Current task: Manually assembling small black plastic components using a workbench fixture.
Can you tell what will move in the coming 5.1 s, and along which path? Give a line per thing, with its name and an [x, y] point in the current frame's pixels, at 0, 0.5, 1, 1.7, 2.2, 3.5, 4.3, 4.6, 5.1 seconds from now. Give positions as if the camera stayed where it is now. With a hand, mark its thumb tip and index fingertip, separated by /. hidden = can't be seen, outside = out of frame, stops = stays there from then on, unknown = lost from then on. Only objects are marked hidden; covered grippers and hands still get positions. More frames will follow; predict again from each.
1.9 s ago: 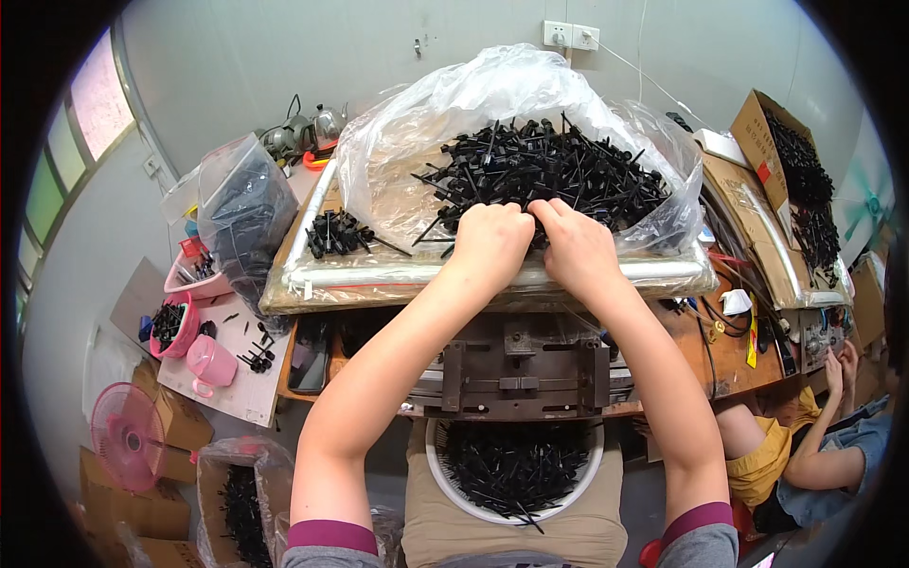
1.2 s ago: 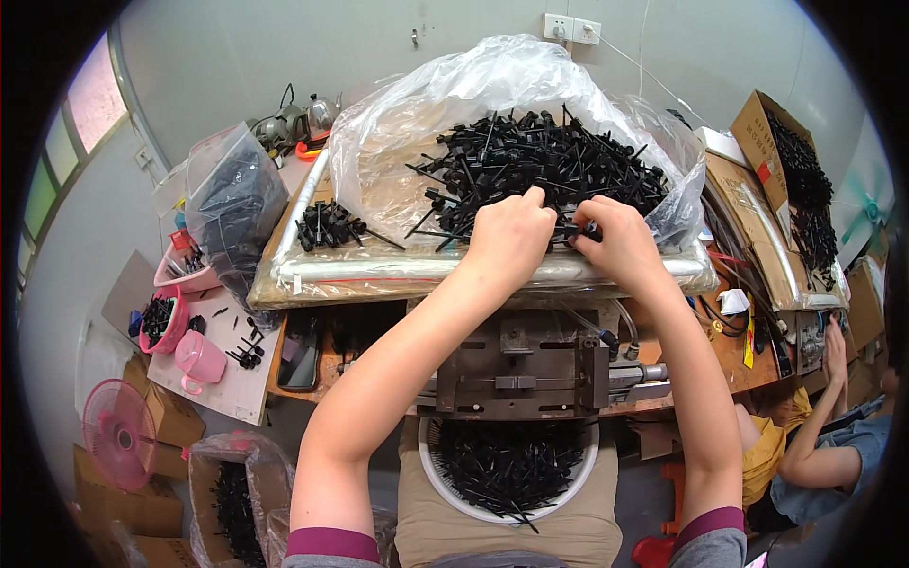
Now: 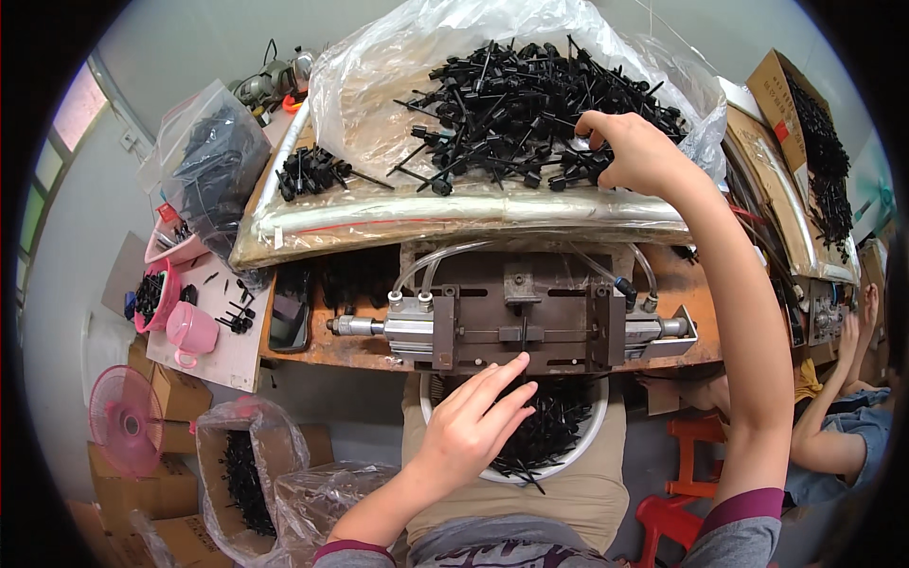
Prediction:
black plastic stem with cap: [524, 335] [522, 327] [551, 371] [424, 405] [319, 359] hidden hidden hidden hidden
bunch of black plastic stems: hidden hidden hidden hidden hidden hidden [592, 157] [647, 118] [587, 313]
left hand: [528, 413]/[529, 387] [525, 391]/[527, 373] [531, 438]/[542, 422] [445, 463]/[431, 454] [356, 400]/[326, 388] unknown
right hand: [611, 179]/[586, 134] [611, 168]/[596, 138] [564, 355]/[551, 354] [300, 92]/[305, 72] [328, 76]/[332, 71] [607, 180]/[585, 148] [606, 169]/[599, 142] [613, 129]/[617, 122] [562, 324]/[557, 313]

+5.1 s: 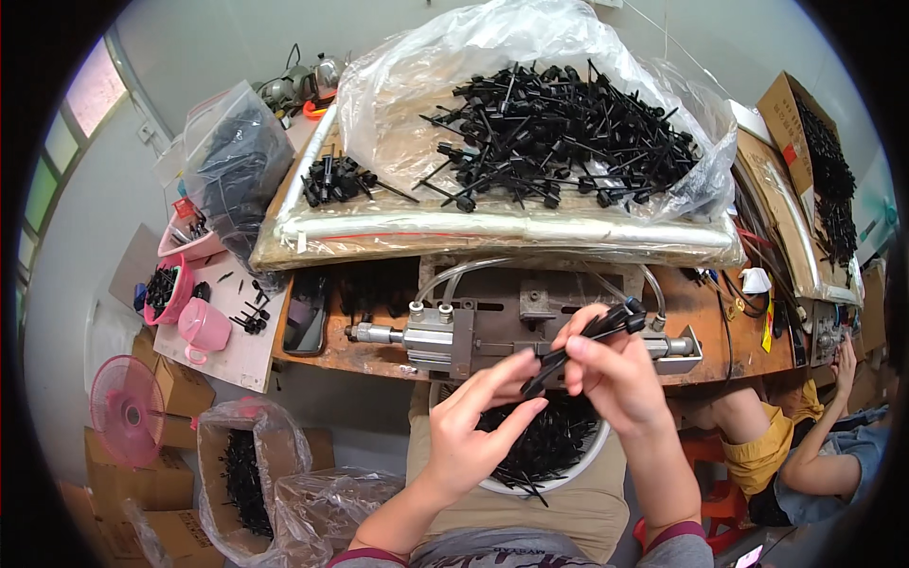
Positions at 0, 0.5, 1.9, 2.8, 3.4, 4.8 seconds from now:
bunch of black plastic stems: [599, 329] [638, 346] [580, 414] [608, 415] [564, 400] [560, 371]
black plastic stem with cap: hidden hidden [559, 426] [536, 340] [531, 372] hidden
left hand: [543, 408]/[529, 357] [535, 425]/[530, 404] [567, 435]/[564, 404] [533, 404]/[536, 385] [560, 447]/[560, 421] [530, 447]/[535, 423]
right hand: [576, 339]/[572, 329] [636, 341]/[631, 330] [580, 416]/[579, 392] [600, 400]/[611, 397] [576, 396]/[584, 377] [555, 420]/[559, 402]

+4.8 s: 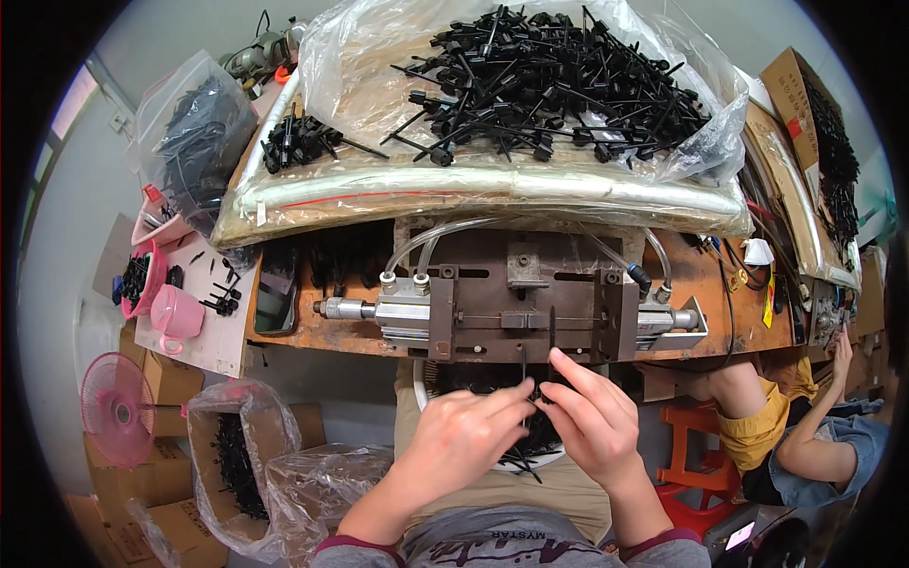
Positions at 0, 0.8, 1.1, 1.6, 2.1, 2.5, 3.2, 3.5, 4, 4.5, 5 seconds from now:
white round plastic basket of black parts: [504, 390] [504, 390] [504, 390] [495, 393] [504, 397] [507, 396] [519, 388] [539, 398] [544, 419] [537, 424] [537, 424]
bunch of black plastic stems: [551, 348] [521, 309] [539, 402] hidden hidden hidden hidden hidden hidden hidden hidden
left hand: [520, 431]/[524, 406] [499, 467]/[495, 458] [422, 411]/[412, 396] [415, 396]/[392, 370] [422, 402]/[395, 375] [424, 402]/[396, 371] [429, 405]/[407, 370] [435, 418]/[406, 377] [439, 429]/[430, 395] [476, 451]/[487, 438] [476, 454]/[484, 436]
right hand: [546, 402]/[550, 384] [519, 386]/[523, 368] [552, 429]/[558, 417] [522, 480]/[532, 436] [504, 437]/[524, 391] [507, 419]/[523, 377] [512, 431]/[512, 389] [503, 444]/[503, 396] [624, 301]/[662, 233] [616, 151]/[583, 124] [615, 152]/[606, 143]

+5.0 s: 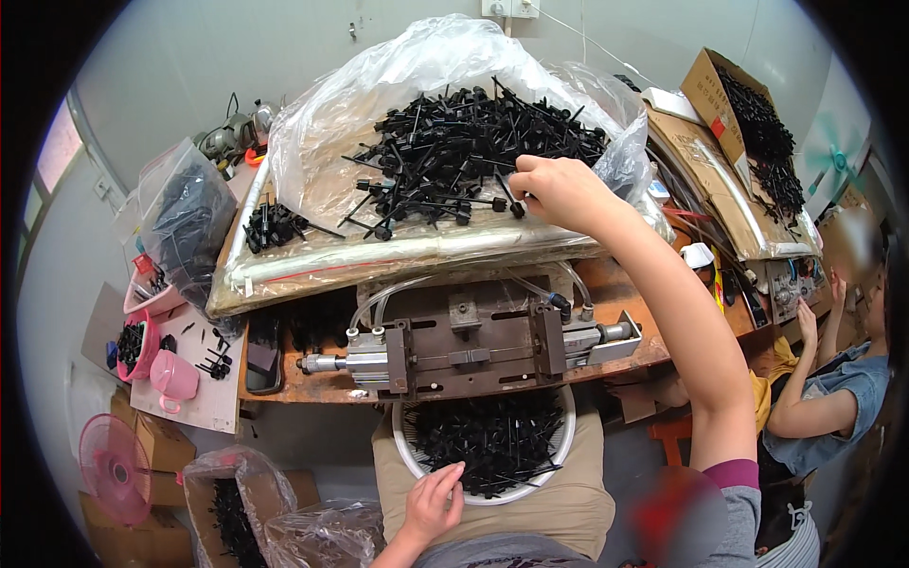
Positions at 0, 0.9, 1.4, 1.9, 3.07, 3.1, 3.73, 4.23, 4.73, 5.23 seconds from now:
black plastic stem with cap: hidden [483, 373] [476, 380] [476, 351] [468, 347] [468, 347] hidden hidden hidden hidden
black plastic stem with cap: hidden [498, 373] [510, 383] [554, 406] [559, 405] [558, 405] [533, 418] [531, 426] [437, 427] [464, 503]
black plastic stem with cap: hidden [512, 370] [526, 381] [578, 408] [572, 415] [572, 415] hidden hidden [533, 421] [523, 438]
left hand: [458, 485]/[460, 465] [496, 430]/[482, 403] [490, 438]/[486, 413] [478, 412]/[478, 393] [474, 407]/[475, 390] [474, 407]/[475, 390] [527, 476]/[532, 454] [518, 485]/[522, 464] [466, 450]/[454, 410] [512, 487]/[519, 462]
right hand: [534, 201]/[524, 195] [501, 429]/[495, 403] [510, 435]/[503, 412] [555, 413]/[565, 396] [542, 426]/[544, 417] [541, 426]/[546, 420] [543, 409]/[533, 414] [554, 400]/[527, 397] [563, 387]/[535, 395] [547, 399]/[526, 406]

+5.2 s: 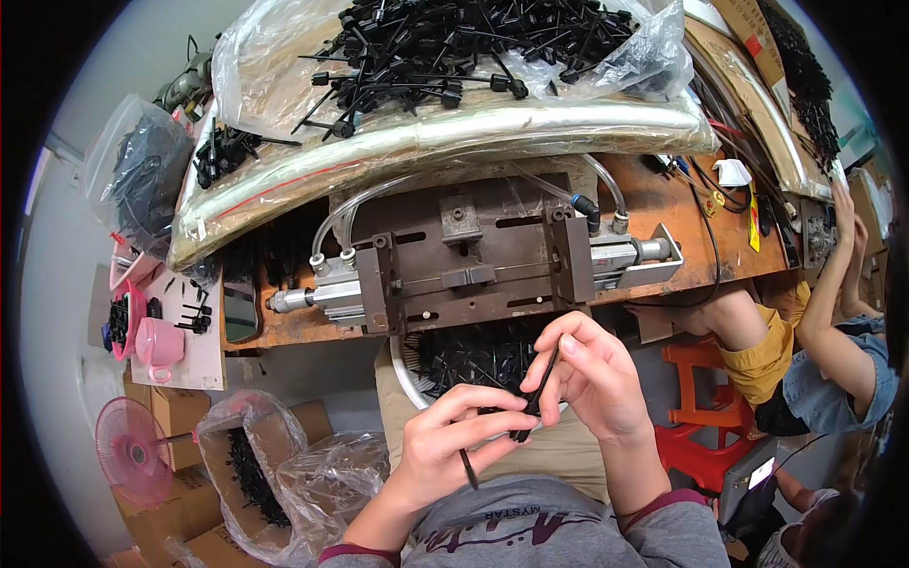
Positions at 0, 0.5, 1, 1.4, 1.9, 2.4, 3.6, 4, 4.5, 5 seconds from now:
black plastic stem with cap: [466, 466] [483, 503] [497, 499] [496, 500] [493, 495] [494, 457] [518, 373] [535, 398] [546, 391] [542, 393]
black plastic stem with cap: [538, 390] [556, 388] [553, 388] [549, 392] [541, 395] [503, 341] [472, 291] hidden hidden hidden
left hand: [524, 442]/[532, 417] [527, 466]/[534, 441] [526, 457]/[537, 435] [523, 457]/[532, 435] [521, 454]/[527, 435] [504, 412]/[499, 387] [510, 386]/[513, 331] [523, 453]/[531, 420] [526, 462]/[532, 436] [520, 459]/[525, 437]
right hand: [570, 336]/[542, 343] [586, 333]/[565, 345] [579, 339]/[558, 354] [570, 352]/[553, 361] [558, 359]/[546, 363] [522, 382]/[514, 377] [541, 353]/[528, 345] [560, 343]/[547, 349] [570, 341]/[553, 352] [562, 350]/[547, 358]

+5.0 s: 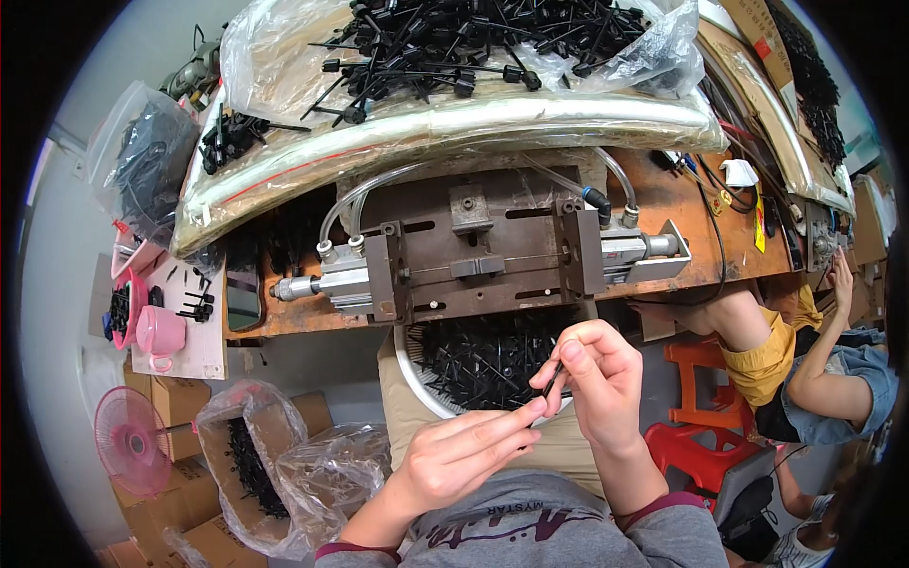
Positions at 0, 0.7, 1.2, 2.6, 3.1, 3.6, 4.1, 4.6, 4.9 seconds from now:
black plastic stem with cap: [550, 385] [542, 387] [480, 265] hidden hidden hidden hidden hidden hidden
bunch of black plastic stems: hidden hidden hidden [494, 58] [577, 25] [518, 307] [521, 345] [540, 345] [533, 342]
left hand: [526, 452]/[532, 430] [525, 453]/[527, 429] [488, 346]/[486, 324] [530, 437]/[528, 385] [527, 436]/[520, 385] [494, 351]/[495, 324] [502, 379]/[508, 361] [503, 382]/[514, 367] [491, 390]/[500, 377]
right hand: [571, 341]/[555, 350] [556, 350]/[544, 356] [533, 369]/[524, 357] [493, 74]/[500, 60] [551, 7]/[548, 27] [498, 306]/[481, 305] [506, 333]/[492, 336] [520, 331]/[495, 328] [527, 325]/[510, 333]

